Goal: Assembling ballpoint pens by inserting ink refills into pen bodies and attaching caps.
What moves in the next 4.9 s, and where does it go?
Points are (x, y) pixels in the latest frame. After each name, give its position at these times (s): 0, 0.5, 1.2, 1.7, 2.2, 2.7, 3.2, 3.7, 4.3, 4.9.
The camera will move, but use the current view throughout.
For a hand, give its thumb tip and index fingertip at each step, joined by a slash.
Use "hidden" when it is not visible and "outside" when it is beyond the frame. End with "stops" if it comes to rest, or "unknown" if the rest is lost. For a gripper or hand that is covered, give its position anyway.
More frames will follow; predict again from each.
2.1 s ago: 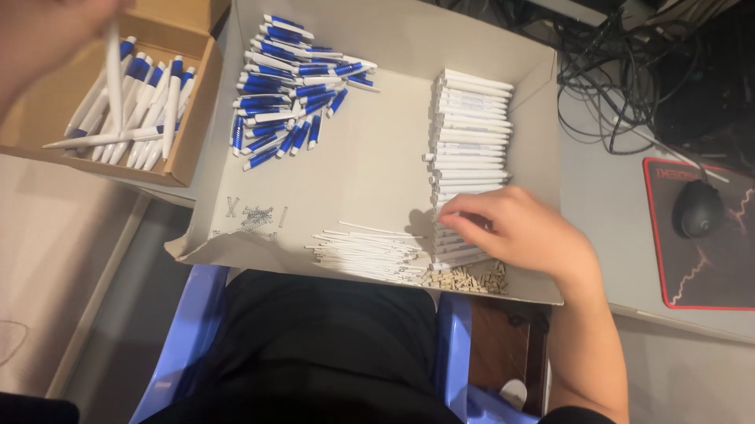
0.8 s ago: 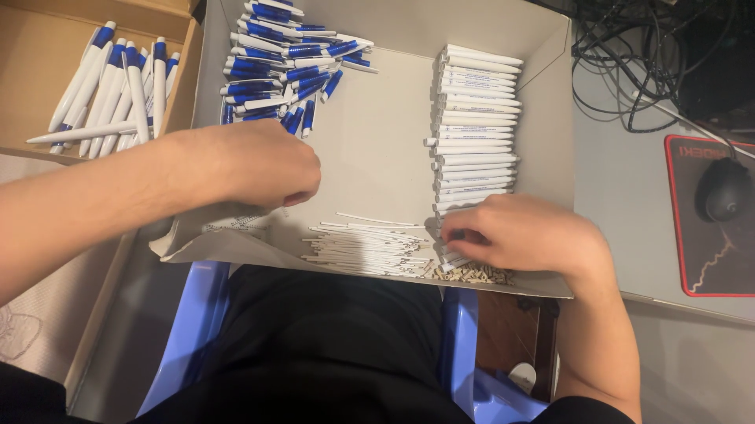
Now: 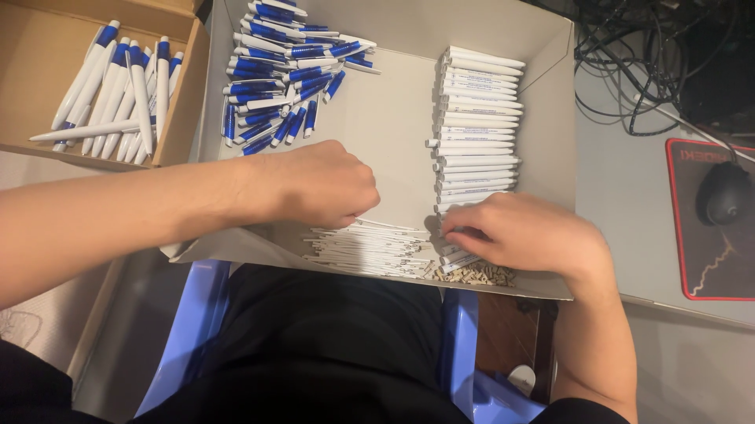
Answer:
thin white ink refill: (383, 225) (448, 181) (435, 209) (436, 210) (433, 210) (434, 210) (446, 203) (436, 207) (389, 147) (399, 173)
small metal spring: hidden hidden (431, 169) (461, 198) (457, 199) (456, 199) hidden hidden (411, 139) (419, 181)
white pen barrel: hidden hidden hidden hidden hidden hidden hidden hidden (468, 230) (460, 207)
left hand: (346, 212)/(338, 211) (389, 181)/(383, 185) (430, 173)/(437, 174) (450, 196)/(462, 206) (446, 197)/(451, 204) (446, 195)/(449, 204) (435, 212)/(432, 217) (430, 208)/(431, 215) (377, 148)/(375, 153) (392, 167)/(380, 171)
right hand: (458, 239)/(450, 246) (445, 203)/(429, 189) (434, 206)/(410, 204) (433, 215)/(447, 233) (434, 212)/(452, 233) (431, 213)/(450, 236) (451, 211)/(453, 210) (457, 244)/(451, 231) (455, 236)/(451, 231) (443, 211)/(433, 197)

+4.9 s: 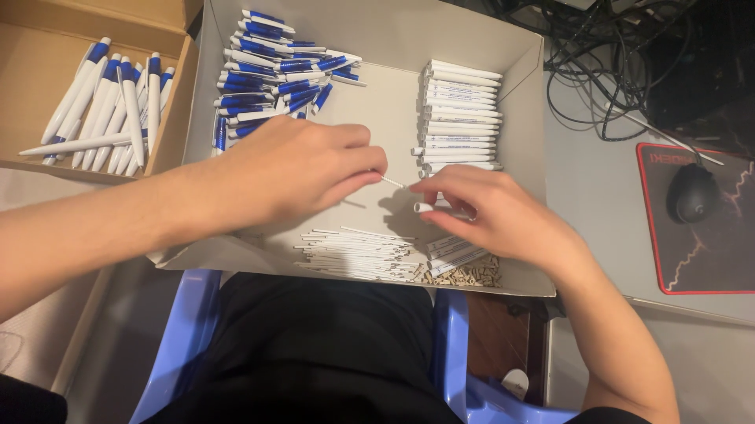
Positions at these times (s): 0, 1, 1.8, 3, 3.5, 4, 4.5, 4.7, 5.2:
white pen barrel: (444, 211) (404, 179) (397, 190) (407, 190) (402, 192) (401, 192) (387, 176) stops
blue pen cap with clip: hidden hidden (291, 130) (398, 184) (387, 191) (387, 191) (375, 165) (370, 156) (369, 158)
small beige plastic insert: hidden hidden hidden hidden hidden hidden (453, 204) (418, 180) (392, 171)
left hand: (377, 173)/(367, 177) (327, 104)/(325, 87) (267, 128)/(276, 112) (400, 196)/(389, 184) (381, 201)/(389, 182) (383, 201)/(394, 180) (379, 182)/(382, 173) (381, 180)/(387, 168) (380, 179)/(390, 169)
right hand: (427, 215)/(418, 202) (401, 189)/(401, 181) (398, 193)/(394, 194) (402, 203)/(424, 213) (517, 257)/(513, 268) (513, 261)/(504, 279) (469, 203)/(483, 204) (428, 180)/(430, 175) (412, 171)/(415, 171)

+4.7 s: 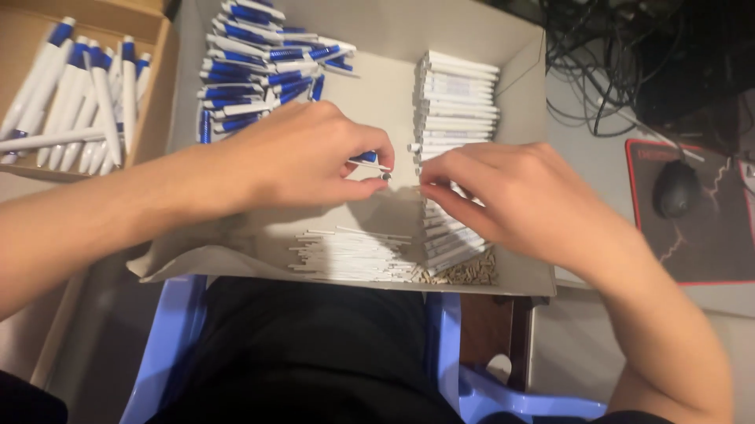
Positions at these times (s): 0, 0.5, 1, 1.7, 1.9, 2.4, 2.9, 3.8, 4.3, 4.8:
white pen barrel: (385, 177) (386, 180) (387, 180) (369, 182) (368, 182) (370, 185) (369, 185) (368, 187) (368, 188) (370, 176)
blue pen cap with clip: (367, 159) (366, 161) (368, 161) (353, 112) (349, 120) (372, 165) hidden hidden hidden hidden
small beige plastic insert: (420, 188) (392, 178) (390, 177) (380, 167) (377, 170) (383, 174) (378, 177) hidden hidden hidden
left hand: (380, 185)/(385, 171) (379, 185)/(388, 172) (379, 185)/(384, 171) (359, 158)/(368, 105) (347, 136)/(348, 121) (361, 172)/(369, 165) (327, 154)/(374, 169) (299, 155)/(336, 205) (341, 165)/(372, 180) (330, 166)/(336, 186)
right hand: (430, 189)/(433, 184) (414, 178)/(417, 179) (426, 177)/(392, 162) (388, 171)/(383, 171) (387, 172)/(380, 169) (380, 184)/(380, 169) (377, 191)/(371, 175) (387, 186)/(388, 182) (375, 199)/(367, 187) (372, 186)/(395, 195)

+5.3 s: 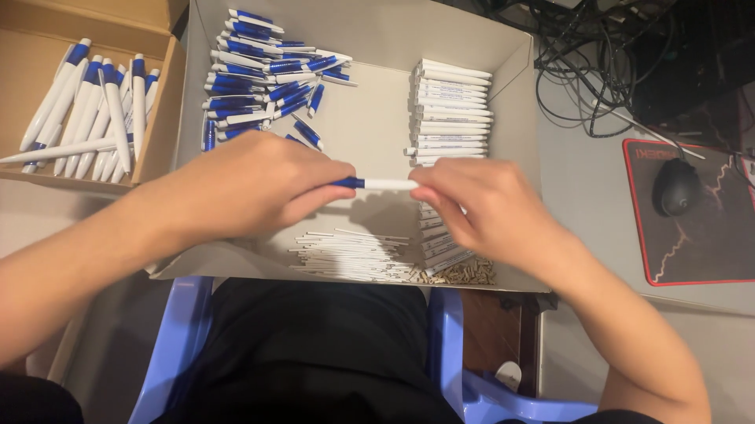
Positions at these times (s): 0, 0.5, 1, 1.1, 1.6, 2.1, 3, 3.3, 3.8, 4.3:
white pen barrel: (407, 185) (416, 194) (418, 190) (415, 193) (426, 186) (431, 209) (424, 201) (425, 203) (421, 204) (419, 206)
blue pen cap with clip: (346, 183) (362, 189) (365, 185) (364, 188) (356, 175) (352, 193) stops
left hand: (347, 198)/(332, 199) (356, 200)/(348, 195) (362, 194)/(339, 195) (359, 200)/(336, 201) (358, 190)/(362, 183) (326, 205)/(335, 186) (336, 201)/(344, 190) (336, 209)/(345, 195) (338, 209)/(345, 202) (339, 208)/(349, 197)
right hand: (420, 192)/(414, 185) (423, 199)/(419, 200) (424, 188)/(414, 210) (419, 191)/(411, 215) (426, 202)/(412, 163) (460, 222)/(437, 208) (455, 218)/(444, 198) (465, 210)/(458, 216) (461, 211)/(456, 210) (459, 216)/(459, 212)

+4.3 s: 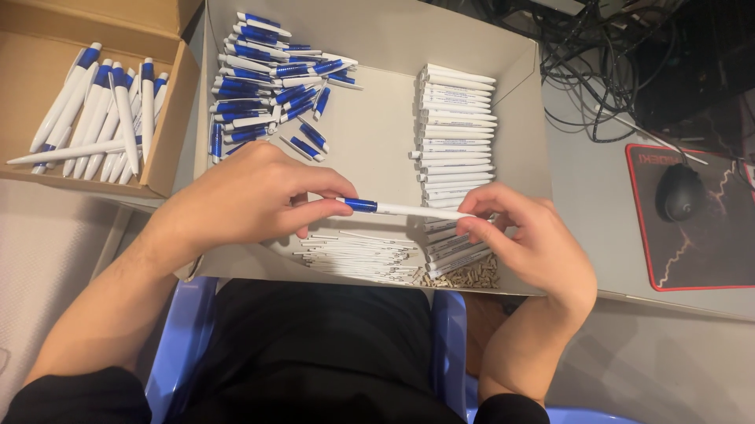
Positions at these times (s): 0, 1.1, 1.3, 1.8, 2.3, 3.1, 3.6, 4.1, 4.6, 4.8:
white pen barrel: (425, 212) (425, 213) (427, 216) (403, 209) hidden hidden (15, 83) stops
blue pen cap with clip: (359, 205) (360, 206) (363, 209) (344, 163) hidden hidden (52, 57) stops
left hand: (345, 213)/(355, 202) (346, 214)/(356, 202) (350, 217)/(361, 205) (328, 165)/(345, 153) unknown
right hand: (463, 221)/(463, 218) (469, 216)/(464, 238) (465, 221)/(461, 232) (469, 229)/(444, 233) (459, 262)/(461, 263) (464, 261)/(465, 252) (465, 258)/(468, 248) (465, 263)/(460, 249) (466, 273)/(478, 267) (468, 274)/(479, 268)

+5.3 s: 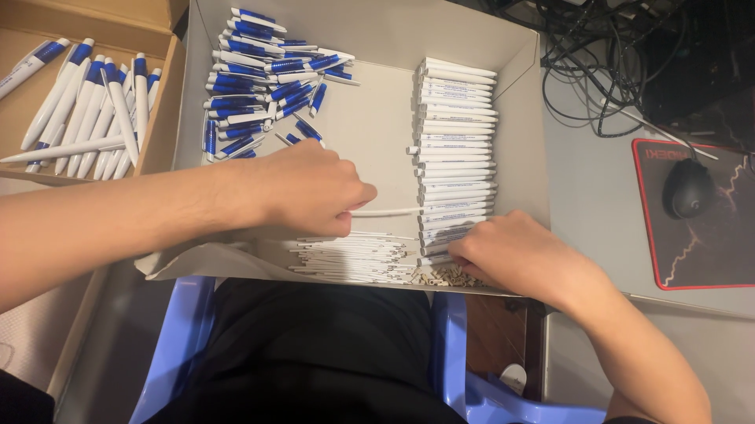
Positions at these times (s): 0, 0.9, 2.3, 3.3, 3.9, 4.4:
thin white ink refill: (385, 212) (457, 172) (429, 184) (385, 183) stops
left hand: (338, 211)/(329, 212) (328, 199)/(315, 189) (258, 226)/(257, 231) (376, 162)/(379, 169) (381, 174)/(381, 178) (381, 174)/(383, 177)
right hand: (468, 268)/(470, 262) (436, 179)/(418, 187) (422, 190)/(421, 209) (378, 197)/(378, 205) (379, 196)/(410, 210) (381, 197)/(399, 210)

